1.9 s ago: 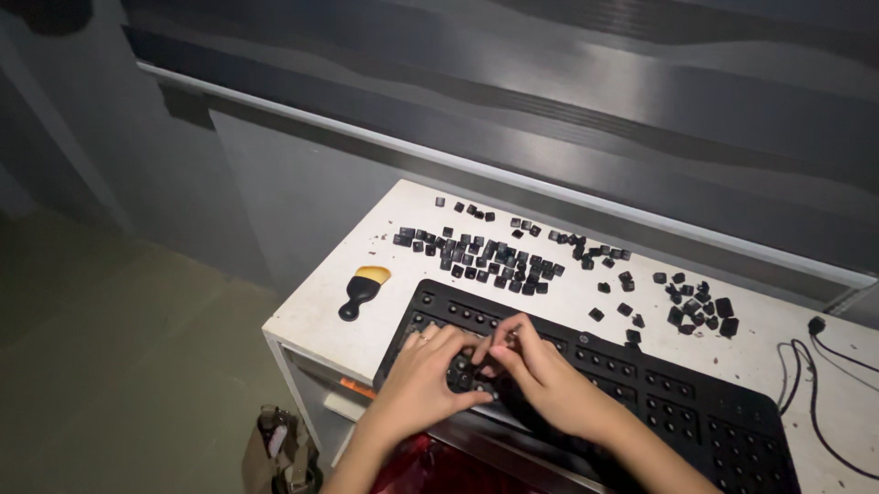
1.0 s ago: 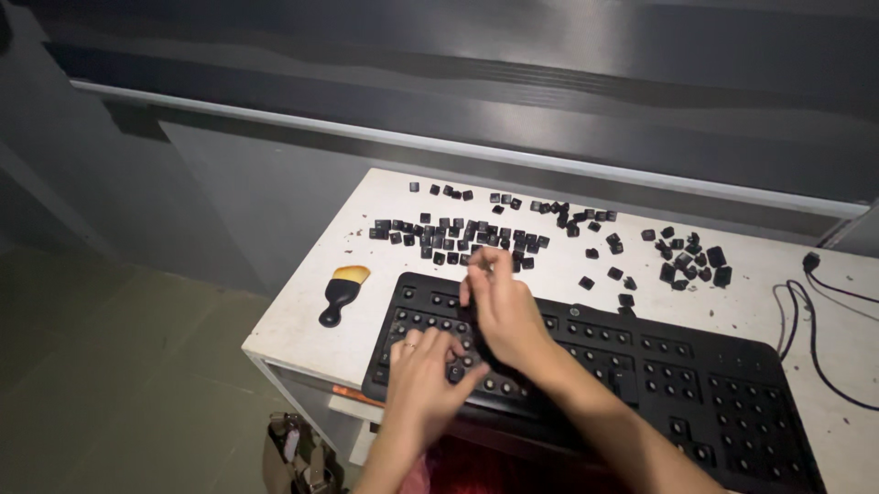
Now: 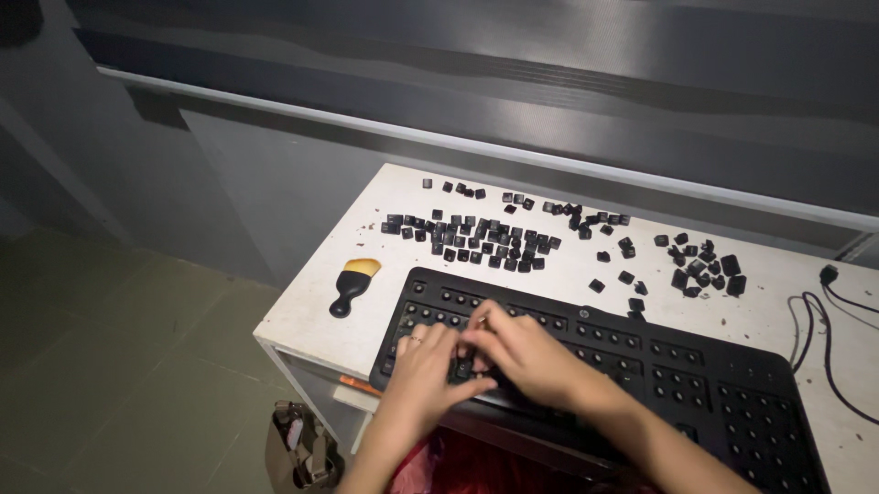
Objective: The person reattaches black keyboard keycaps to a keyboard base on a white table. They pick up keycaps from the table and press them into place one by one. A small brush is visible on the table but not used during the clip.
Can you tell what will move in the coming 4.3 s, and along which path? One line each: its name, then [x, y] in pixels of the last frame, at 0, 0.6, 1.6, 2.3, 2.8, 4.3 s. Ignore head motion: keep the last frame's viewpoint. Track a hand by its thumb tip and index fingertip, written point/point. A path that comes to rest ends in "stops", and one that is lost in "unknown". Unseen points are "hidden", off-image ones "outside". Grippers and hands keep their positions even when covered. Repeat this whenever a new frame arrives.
wire keycap puller with black handle: [474, 338] [445, 319] [420, 292] [507, 312] [518, 326] [538, 299]
left hand: [492, 391]/[460, 348] [476, 354]/[465, 343] [471, 352]/[470, 346] [474, 360]/[467, 341] [467, 359]/[475, 342] [445, 281]/[454, 277]
right hand: [475, 331]/[474, 335] [441, 320]/[447, 310] [414, 296]/[424, 290] [515, 293]/[509, 286] [536, 317]/[524, 316] [571, 300]/[554, 307]

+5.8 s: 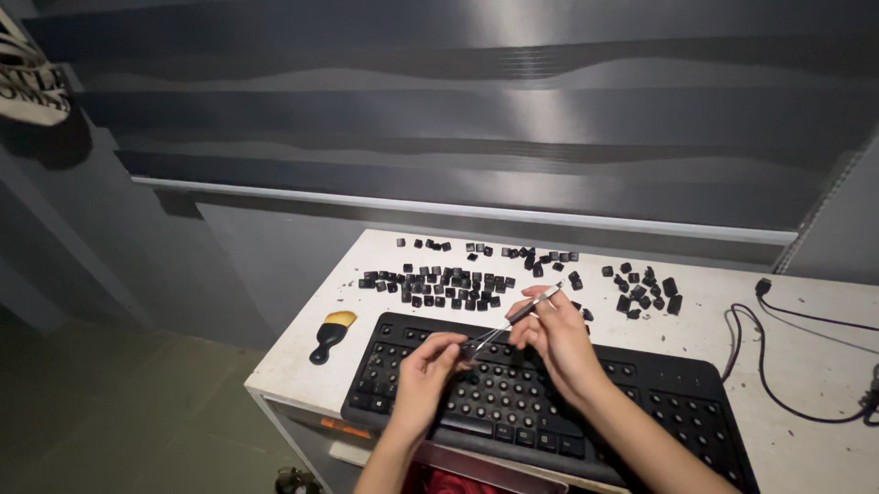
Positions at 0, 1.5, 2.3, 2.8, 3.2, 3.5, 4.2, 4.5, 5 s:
wire keycap puller with black handle: [521, 314] [527, 318] [526, 321] [485, 335] [425, 355] [412, 360] [388, 359] [388, 356] [370, 348]
black keycap: [467, 351] hidden [391, 290] [393, 304] stops
left hand: [455, 349]/[465, 342] [421, 336]/[432, 321] [399, 295]/[391, 290] [400, 365]/[392, 335] [417, 418]/[405, 355] [414, 422]/[404, 357] [407, 388]/[398, 364] [404, 379]/[397, 364] [410, 380]/[399, 363]
right hand: [541, 297]/[525, 295] [547, 305]/[533, 303] [541, 309]/[525, 310] [500, 322]/[489, 320] [433, 345]/[422, 338] [426, 341]/[420, 339] [381, 375]/[392, 362] [379, 361]/[387, 346] [368, 355]/[372, 337]

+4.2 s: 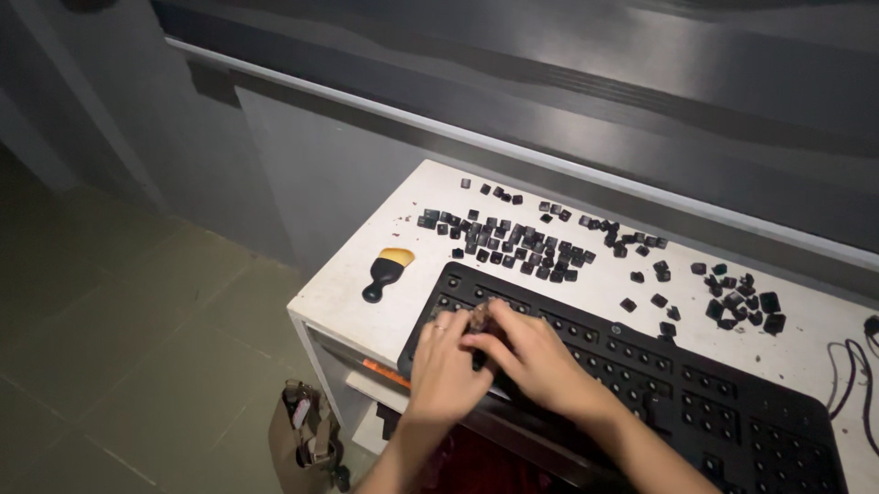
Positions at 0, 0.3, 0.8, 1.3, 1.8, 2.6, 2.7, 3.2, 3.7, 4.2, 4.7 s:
wire keycap puller with black handle: [479, 324] [477, 319] [458, 306] [504, 298] [559, 299] [734, 342] [739, 345] [741, 346] [734, 345] stops
black keycap: hidden hidden hidden hidden [468, 345] [447, 246] [449, 246] [446, 245] [458, 249] hidden hidden
left hand: [488, 357]/[481, 328] [484, 345]/[477, 327] [488, 347]/[478, 326] [498, 357]/[481, 339] [478, 350]/[468, 335] [442, 247]/[439, 242] [442, 245]/[444, 239] [440, 246]/[442, 239] [452, 267]/[459, 253] [461, 269]/[468, 251] [459, 256]/[460, 250]
right hand: [472, 340]/[482, 327] [467, 322]/[475, 307] [454, 313]/[461, 294] [493, 282]/[501, 280] [563, 273]/[581, 268] [764, 315]/[777, 309] [770, 318]/[780, 311] [771, 318]/[779, 310] [762, 316]/[767, 309] stops

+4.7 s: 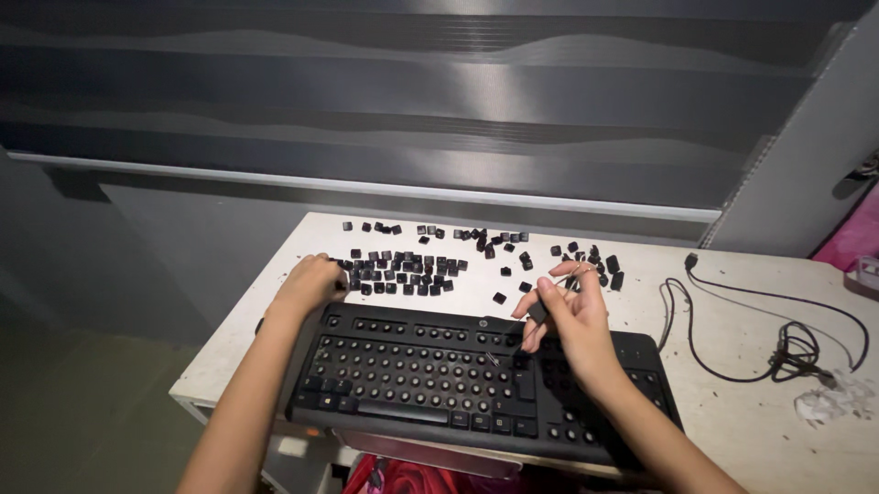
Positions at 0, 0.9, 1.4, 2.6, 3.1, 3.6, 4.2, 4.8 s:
wire keycap puller with black handle: [538, 312] [540, 310] [537, 309] [368, 336] [344, 349] [333, 327] [356, 321] [343, 325]
left hand: [339, 292]/[340, 285] [339, 286]/[351, 268] [352, 297]/[360, 278] [369, 399]/[349, 336] [358, 381]/[346, 362] [358, 371]/[340, 356] [359, 399]/[341, 360] [359, 403]/[342, 353]
right hand: [547, 281]/[554, 273] [548, 281]/[552, 270] [544, 277]/[548, 268] [354, 335]/[363, 327] [333, 358]/[341, 350] [314, 334]/[330, 323] [345, 322]/[355, 324] [325, 332]/[339, 329]

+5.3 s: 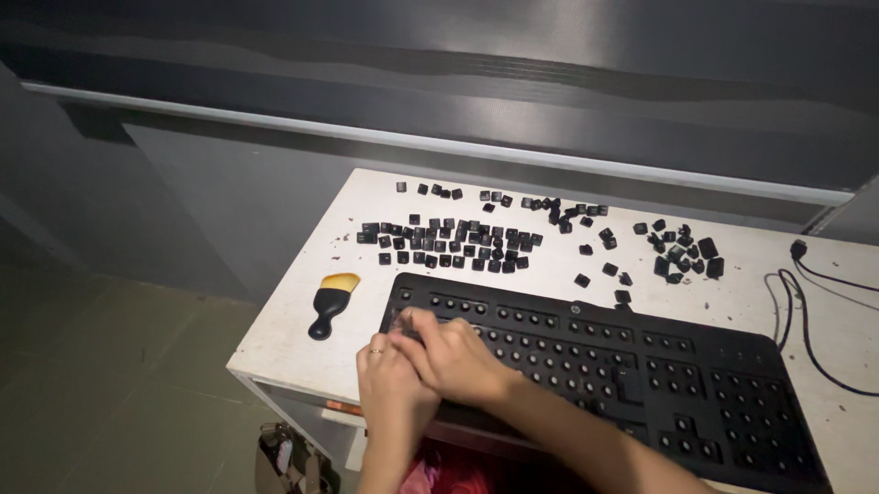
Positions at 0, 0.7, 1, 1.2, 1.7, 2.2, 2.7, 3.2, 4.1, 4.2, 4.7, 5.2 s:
wire keycap puller with black handle: [404, 327] [364, 347] [403, 291] [401, 287] [458, 297] [485, 327] [512, 334] [534, 335] [461, 337] [454, 333] [437, 334] [440, 324]
black keycap: hidden hidden hidden hidden hidden [441, 370] [436, 359] [362, 261] [372, 256] stops
left hand: [423, 354]/[417, 346] [429, 355]/[423, 343] [432, 353]/[427, 341] [432, 353]/[426, 342] [442, 372]/[428, 351] [452, 382]/[442, 362] [452, 371]/[453, 344] [358, 266]/[359, 245] [393, 383]/[402, 321] [391, 386]/[400, 321] [405, 386]/[399, 316] [392, 387]/[393, 317]
right hand: [397, 340]/[406, 314] [387, 349]/[379, 333] [398, 309]/[403, 280] [396, 301]/[402, 279] [446, 287]/[454, 291] [497, 305]/[496, 305] [523, 331]/[520, 319] [550, 331]/[543, 318] [466, 330]/[467, 320] [453, 329]/[457, 322] [443, 315]/[446, 312] [438, 311]/[444, 306]

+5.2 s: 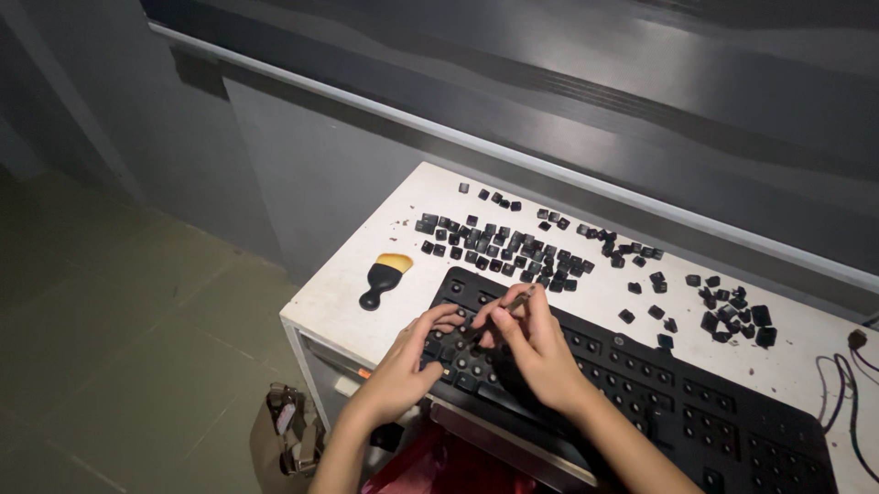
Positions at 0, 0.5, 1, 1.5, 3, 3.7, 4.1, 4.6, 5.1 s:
wire keycap puller with black handle: [497, 321] [467, 324] [453, 309] [402, 318] [465, 296] [423, 325] [385, 319] [408, 293] [539, 315]
left hand: [437, 370]/[450, 307] [464, 371]/[460, 318] [465, 348]/[457, 320] [462, 347]/[459, 332] [483, 373]/[442, 316] [454, 358]/[448, 347] [449, 352]/[444, 332] [448, 364]/[439, 334] [452, 375]/[448, 355]
right hand: [499, 309]/[504, 306] [461, 330]/[472, 318] [442, 314]/[458, 304] [420, 331]/[420, 314] [462, 292]/[470, 290] [421, 337]/[439, 330] [405, 331]/[400, 317] [402, 311]/[410, 296] [548, 300]/[543, 299]

